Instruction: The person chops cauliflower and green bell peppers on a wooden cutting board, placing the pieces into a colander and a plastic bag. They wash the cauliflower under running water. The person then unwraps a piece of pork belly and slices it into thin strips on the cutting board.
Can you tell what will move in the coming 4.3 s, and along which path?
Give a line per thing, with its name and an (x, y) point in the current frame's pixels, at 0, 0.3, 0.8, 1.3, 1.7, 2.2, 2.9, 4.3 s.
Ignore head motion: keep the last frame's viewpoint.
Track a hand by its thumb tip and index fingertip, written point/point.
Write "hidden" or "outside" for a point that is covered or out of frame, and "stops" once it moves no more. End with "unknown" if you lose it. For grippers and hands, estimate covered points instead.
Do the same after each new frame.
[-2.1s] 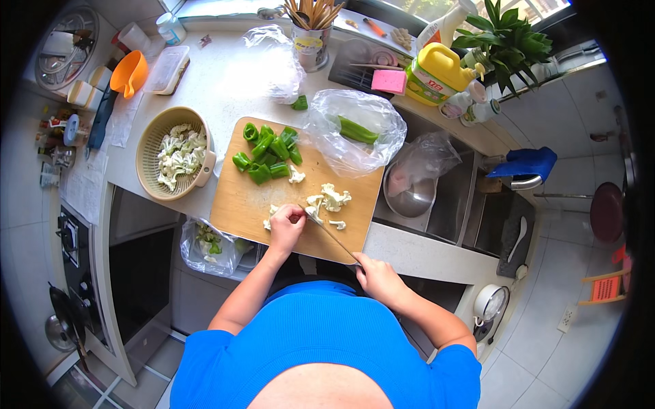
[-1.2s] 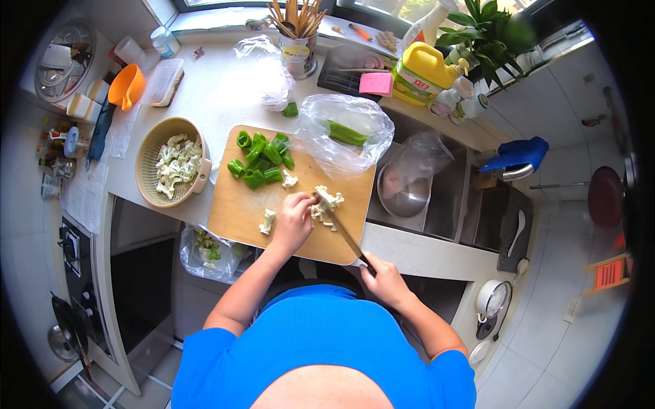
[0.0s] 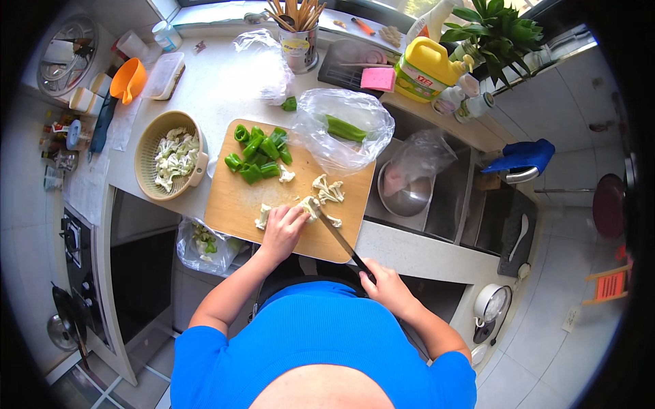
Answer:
black cleaver: (340, 238) (334, 239) (343, 223) (339, 232) (336, 235) (324, 225) (321, 225) (331, 245)
left hand: (302, 225)/(307, 217) (309, 224)/(311, 216) (305, 233)/(304, 229) (294, 229)/(295, 223) (294, 223)/(294, 213) (296, 222)/(293, 213) (295, 224)/(289, 220) (302, 224)/(300, 222)
right hand: (362, 276)/(360, 260) (359, 277)/(360, 262) (356, 262)/(358, 251) (358, 271)/(358, 256) (357, 274)/(357, 262) (347, 263)/(348, 254) (347, 262)/(344, 250) (362, 282)/(359, 269)

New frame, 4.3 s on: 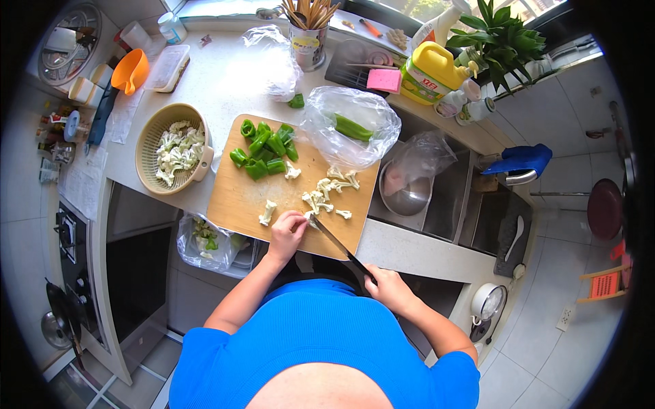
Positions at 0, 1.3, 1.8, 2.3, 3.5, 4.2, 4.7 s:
black cleaver: (336, 242) (322, 226) (318, 224) (354, 208) (358, 223) (312, 207) (192, 145)
bunch of chopped cauliflower pieces: (331, 191) (331, 191) (331, 191) (331, 186) (330, 210) (305, 189) (169, 153)
left hand: (306, 221)/(304, 219) (303, 221)/(304, 219) (304, 221)/(304, 219) (325, 206)/(323, 191) (328, 214)/(323, 188) (306, 190)/(302, 171) (166, 139)/(165, 132)
right hand: (366, 279)/(362, 266) (352, 261)/(350, 249) (343, 253)/(340, 239) (382, 248)/(380, 235) (356, 252)/(356, 256) (308, 242)/(310, 248) (203, 167)/(206, 167)

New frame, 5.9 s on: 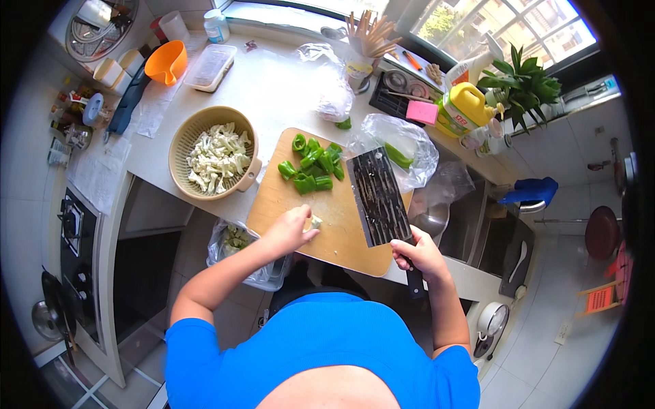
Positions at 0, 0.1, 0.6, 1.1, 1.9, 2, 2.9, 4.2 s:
black cleaver: (380, 200) (378, 210) (388, 234) (364, 243) (347, 231) (359, 229) (381, 220) (386, 211)
cauliflower stalk piece: (315, 222) (317, 220) (348, 222) (352, 236) (356, 223) (356, 223) (356, 223) (346, 230)
left hand: (314, 230)/(308, 216) (318, 224)/(312, 211) (340, 225)/(336, 216) (340, 245)/(334, 239) (339, 240)/(334, 236) (341, 235)/(337, 226) (324, 240)/(320, 228) (346, 237)/(353, 225)
right hand: (392, 243)/(396, 241) (390, 252)/(393, 250) (395, 272)/(392, 263) (383, 277)/(382, 269) (368, 264)/(367, 255) (378, 263)/(378, 256) (394, 260)/(393, 248) (403, 243)/(408, 245)

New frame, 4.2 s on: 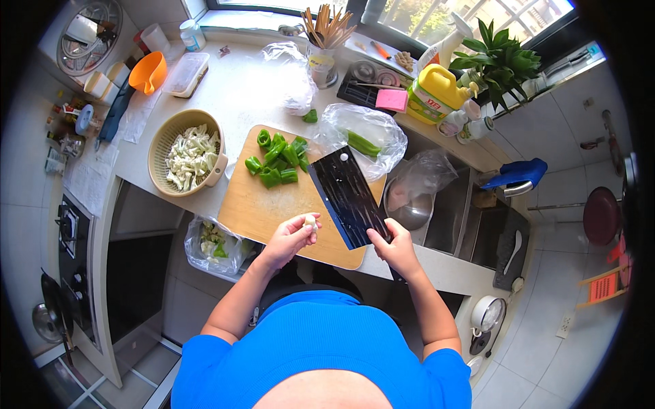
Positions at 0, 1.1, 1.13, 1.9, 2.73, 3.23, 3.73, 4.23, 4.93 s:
black cleaver: (350, 200) (334, 232) (334, 232) (333, 214) (357, 212) (383, 212) (394, 212) stops
cauliflower stalk piece: (310, 221) (322, 225) (322, 225) (317, 231) (319, 236) (316, 237) (331, 225) (336, 248) hidden
left hand: (310, 228)/(319, 216) (322, 225)/(322, 227) (322, 225)/(322, 227) (314, 238)/(314, 233) (301, 217)/(309, 212) (324, 239)/(323, 228) (332, 232)/(337, 224) (336, 266)/(348, 233) (339, 229)/(344, 214)
right hand: (370, 233)/(377, 235) (367, 267)/(363, 252) (367, 267)/(364, 252) (352, 247)/(351, 236) (371, 247)/(375, 250) (391, 252)/(395, 256) (399, 252)/(404, 256) (402, 253)/(406, 256) (399, 257)/(405, 261)

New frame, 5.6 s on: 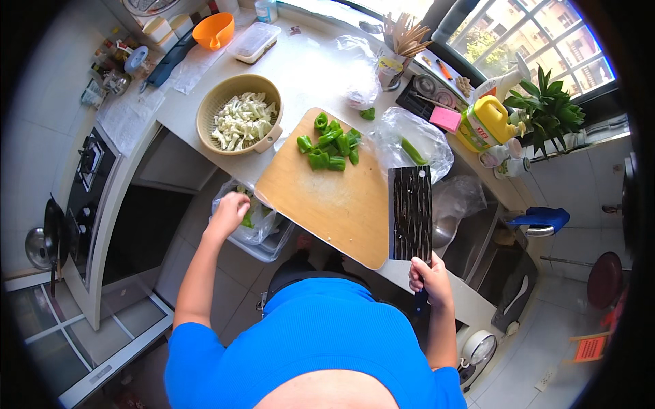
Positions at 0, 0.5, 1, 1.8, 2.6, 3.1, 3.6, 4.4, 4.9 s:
black cleaver: (410, 217) (403, 234) (392, 229) (409, 241) (346, 223) (348, 231) (341, 222) (272, 208) (267, 205)
left hand: (247, 208)/(245, 201) (241, 187)/(240, 180) (337, 230)/(339, 205) (338, 207)/(334, 193) (330, 191)/(338, 191) (311, 192)/(323, 192) (320, 191)/(328, 193) (241, 185)/(252, 181) (236, 192)/(240, 191)
right hand: (414, 259)/(418, 263) (398, 274)/(400, 274) (396, 271)/(402, 255) (404, 267)/(404, 270) (337, 250)/(332, 258) (337, 257)/(331, 262) (331, 249)/(325, 255) (281, 242)/(281, 249) (281, 230)/(284, 236)

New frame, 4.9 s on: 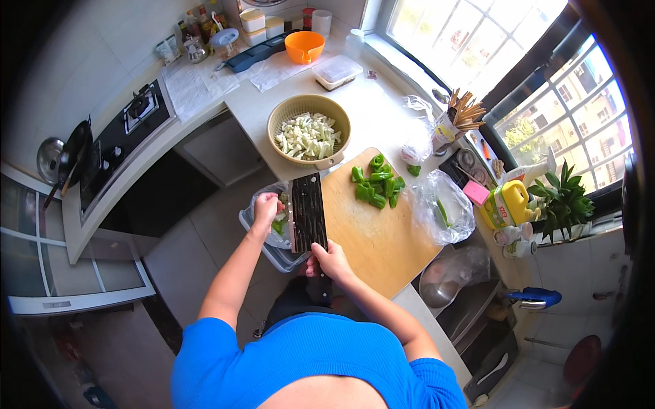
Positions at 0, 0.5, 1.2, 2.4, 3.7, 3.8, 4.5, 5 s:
black cleaver: (307, 216) (311, 220) (310, 226) (329, 227) (312, 232) (300, 236) (301, 236) (317, 234)
left hand: (276, 196)/(279, 197) (279, 211)/(281, 206) (272, 237)/(299, 228) (256, 192)/(282, 201) (247, 204)/(281, 212) (249, 203)/(286, 213) (247, 201)/(265, 202) (241, 203)/(247, 191)
right hand: (312, 242)/(312, 249) (316, 245)/(316, 252) (317, 244)/(312, 254) (339, 263)/(341, 260) (329, 262)/(327, 263) stops

